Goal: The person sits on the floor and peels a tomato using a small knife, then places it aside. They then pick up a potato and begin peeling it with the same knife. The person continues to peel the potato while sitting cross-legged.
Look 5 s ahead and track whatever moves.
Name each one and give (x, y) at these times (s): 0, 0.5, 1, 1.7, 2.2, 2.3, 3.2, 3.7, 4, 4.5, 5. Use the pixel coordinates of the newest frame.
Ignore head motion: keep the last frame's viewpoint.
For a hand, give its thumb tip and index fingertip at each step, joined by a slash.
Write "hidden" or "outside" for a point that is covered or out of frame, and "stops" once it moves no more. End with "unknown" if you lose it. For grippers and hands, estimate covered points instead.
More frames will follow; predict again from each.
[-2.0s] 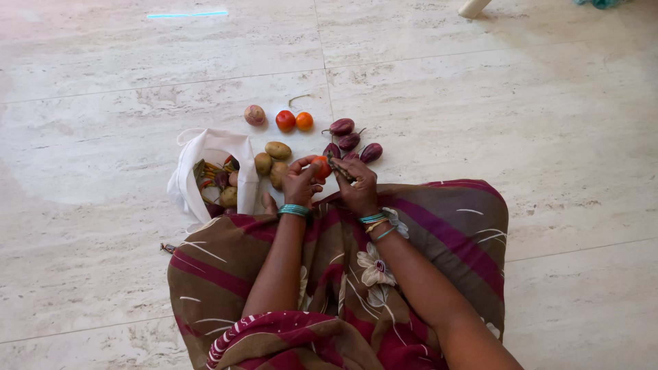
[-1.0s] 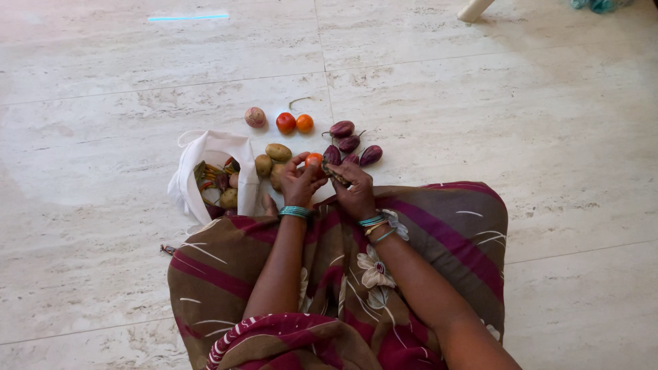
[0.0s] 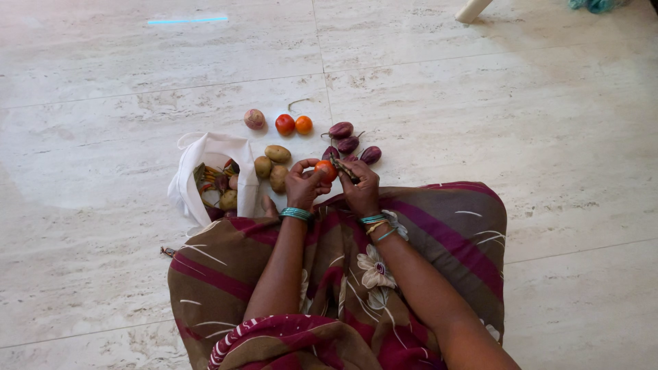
small dark knife: (344, 170) (337, 173) (338, 174) (338, 174) (343, 170) (337, 174) (335, 178) (344, 174) (337, 178) (339, 178) (347, 171)
right hand: (340, 171)/(337, 159) (333, 176)/(330, 164) (332, 176)/(327, 163) (331, 177)/(328, 163) (338, 171)/(336, 159) (332, 177)/(329, 164) (330, 181)/(326, 168) (336, 174)/(333, 163) (333, 180)/(329, 167) (333, 179)/(330, 165) (341, 173)/(338, 162)

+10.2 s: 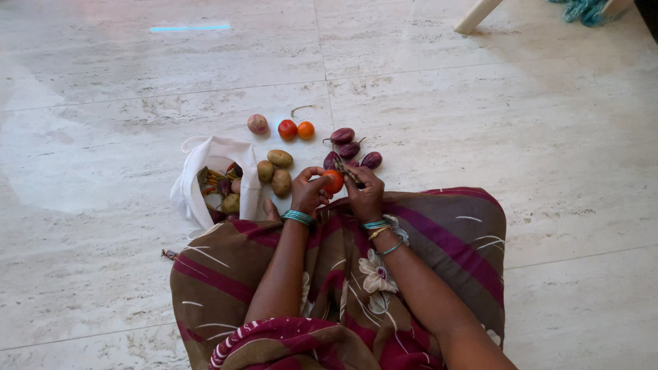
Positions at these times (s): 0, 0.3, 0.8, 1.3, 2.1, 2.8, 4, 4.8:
red tomato: (332, 181) (324, 169) (330, 178) (333, 180) (322, 169) (318, 171) (320, 173) (334, 180)
left hand: (330, 177)/(325, 173) (324, 171)/(319, 159) (327, 174)/(324, 169) (331, 175)/(327, 171) (321, 167)/(318, 159) (315, 167)/(310, 161) (320, 170)/(317, 162) (331, 178)/(330, 170)
right hand: (345, 176)/(344, 164) (338, 181)/(336, 169) (344, 176)/(342, 166) (347, 174)/(345, 163) (335, 181)/(333, 168) (334, 183)/(331, 169) (335, 182)/(333, 170) (347, 174)/(347, 165)

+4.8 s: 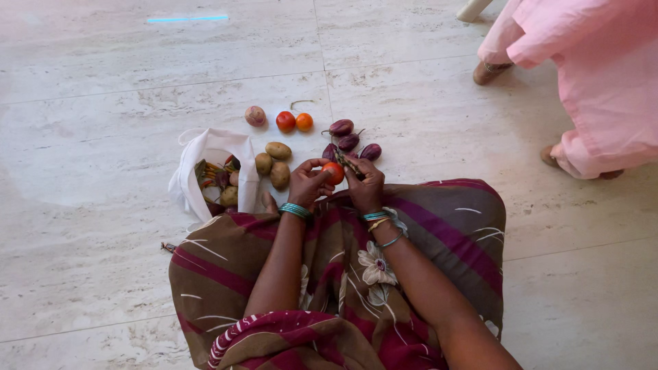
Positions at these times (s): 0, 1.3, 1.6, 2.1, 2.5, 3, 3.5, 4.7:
red tomato: (332, 173) (330, 171) (325, 170) (317, 166) (324, 167) stops
left hand: (329, 171)/(328, 162) (329, 168)/(324, 161) (323, 166)/(318, 162) (318, 162)/(314, 156) (322, 163)/(314, 159) (330, 165)/(326, 160) (327, 166)/(322, 161) (324, 166)/(320, 164)
right hand: (346, 167)/(345, 157) (342, 168)/(340, 156) (338, 171)/(335, 160) (333, 173)/(331, 161) (338, 168)/(337, 157) (343, 166)/(341, 154) (340, 167)/(338, 156) (339, 170)/(337, 158)

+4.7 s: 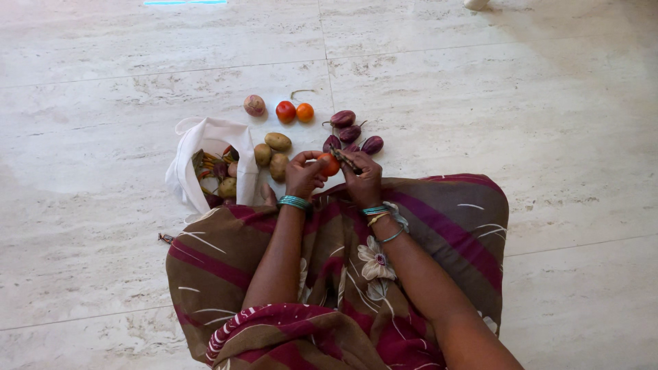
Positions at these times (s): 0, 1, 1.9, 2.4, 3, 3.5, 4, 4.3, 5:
red tomato: (328, 163) (316, 158) (324, 163) (324, 165) (320, 161) (325, 163) (325, 164) (314, 158) (317, 161)
left hand: (326, 159)/(321, 156) (316, 153)/(312, 146) (323, 159)/(320, 155) (321, 159)/(318, 157) (319, 158)/(311, 153) (322, 162)/(317, 155) (321, 160)/(320, 153) (313, 155)/(309, 148) (317, 156)/(314, 151)

